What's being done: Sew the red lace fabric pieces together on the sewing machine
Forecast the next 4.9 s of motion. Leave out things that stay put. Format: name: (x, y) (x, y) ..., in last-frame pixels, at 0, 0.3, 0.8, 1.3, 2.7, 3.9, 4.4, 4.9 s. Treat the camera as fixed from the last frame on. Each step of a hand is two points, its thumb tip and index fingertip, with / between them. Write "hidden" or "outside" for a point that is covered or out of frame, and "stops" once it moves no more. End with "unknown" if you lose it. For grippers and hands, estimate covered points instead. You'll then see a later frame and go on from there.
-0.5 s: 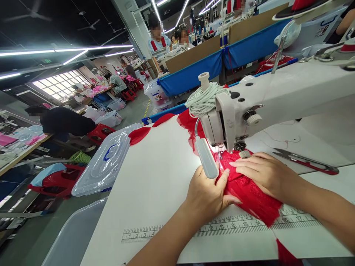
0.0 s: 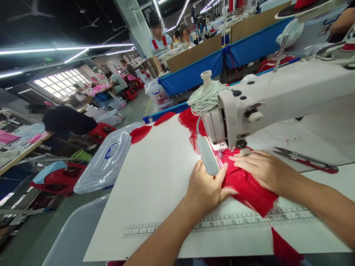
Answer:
red lace fabric piece: (244, 181) (243, 181) (240, 180) (239, 181) (234, 165) (234, 160) (235, 169) (234, 172)
red lace and mesh piece: (192, 123) (191, 122) (186, 131) stops
left hand: (238, 190)/(226, 164) (207, 152)/(210, 151) (214, 166)/(212, 166) (218, 189)/(223, 190) (229, 183)/(219, 179) (217, 166)/(218, 168) (214, 169)/(216, 173) (222, 173)/(225, 174)
right hand: (254, 168)/(232, 166) (255, 167)/(233, 169) (251, 170)/(237, 172) (260, 199)/(242, 188) (245, 160)/(244, 166) (254, 158)/(243, 158) (256, 164)/(246, 167) (257, 170)/(244, 178)

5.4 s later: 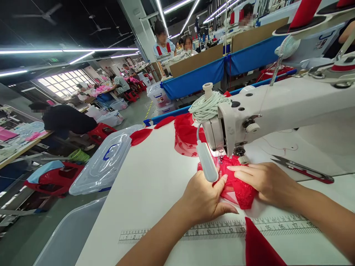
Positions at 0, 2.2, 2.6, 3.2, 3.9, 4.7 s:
red lace fabric piece: (234, 182) (236, 184) (236, 184) (238, 173) (236, 168) (235, 167)
left hand: (240, 216)/(224, 178) (244, 214)/(227, 177) (243, 211)/(226, 177) (215, 173)/(225, 176) (225, 172)/(220, 176) (222, 170)/(219, 176)

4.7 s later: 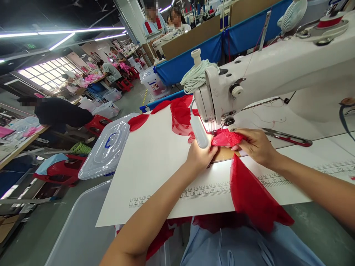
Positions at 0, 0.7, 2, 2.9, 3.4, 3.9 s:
red lace fabric piece: (225, 139) (226, 149) stops
left hand: (214, 144)/(211, 149) (214, 151)/(216, 150) (227, 172)/(216, 146) (227, 170)/(217, 145) stops
right hand: (231, 137)/(232, 146) (244, 141)/(233, 149) (249, 144)/(231, 147) (248, 145)/(233, 148) (248, 145)/(235, 150) (250, 145)/(238, 150)

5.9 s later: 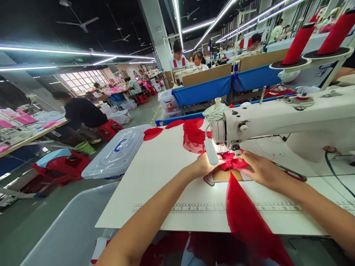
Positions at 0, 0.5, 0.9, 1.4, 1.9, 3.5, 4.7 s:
left hand: (228, 161)/(216, 167) (225, 174)/(215, 169) (220, 168)/(219, 171) (224, 171)/(213, 168) (215, 165)/(219, 169) (220, 170)/(217, 173) (237, 190)/(223, 168)
right hand: (242, 167)/(233, 161) (232, 165)/(235, 172) (229, 170)/(230, 175) (230, 164)/(237, 175) (232, 168)/(227, 168) (236, 172)/(226, 170) (243, 171)/(232, 173)

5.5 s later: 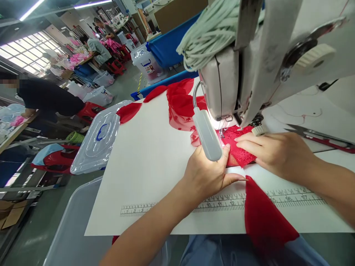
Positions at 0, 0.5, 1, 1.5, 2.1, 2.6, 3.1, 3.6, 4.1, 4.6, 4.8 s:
red lace fabric piece: (235, 146) (235, 147) (234, 146) (234, 144) (232, 137) (235, 137) (232, 137) (233, 144) stops
red petal-shaped fabric piece: (265, 216) (265, 216) (265, 216) (265, 216) (266, 206) (264, 207) (262, 206) (263, 214) stops
left hand: (243, 181)/(227, 145) (253, 189)/(230, 151) (250, 188)/(229, 150) (223, 157)/(227, 151) (223, 145)/(225, 143) (224, 141)/(222, 147) (225, 147)/(223, 149) (229, 154)/(227, 156) (233, 166)/(227, 161) (252, 187)/(231, 158) (253, 188)/(232, 158)
right hand: (260, 146)/(244, 149) (258, 148)/(247, 154) (261, 149)/(249, 154) (238, 158)/(236, 150) (237, 142)/(251, 155) (256, 143)/(241, 139) (240, 142)/(235, 144) (238, 153)/(237, 145) (261, 145)/(253, 155) (268, 144)/(261, 158) (269, 145)/(261, 157)

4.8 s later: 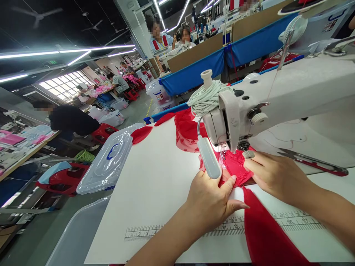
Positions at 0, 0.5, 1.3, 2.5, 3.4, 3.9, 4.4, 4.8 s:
red lace fabric piece: (233, 167) (233, 166) (233, 165) (231, 161) (229, 161) (229, 161) (229, 160) (226, 159)
left hand: (253, 207)/(234, 178) (248, 202)/(233, 174) (245, 201)/(229, 170) (219, 170)/(223, 176) (242, 192)/(230, 172) (259, 212)/(233, 171) (255, 203)/(231, 169) (257, 202)/(231, 166)
right hand: (264, 166)/(259, 178) (262, 165)/(257, 176) (256, 162)/(254, 173) (238, 170)/(233, 170) (248, 167)/(240, 171) (255, 167)/(247, 174) (253, 166)/(247, 171) (247, 167)/(236, 170)

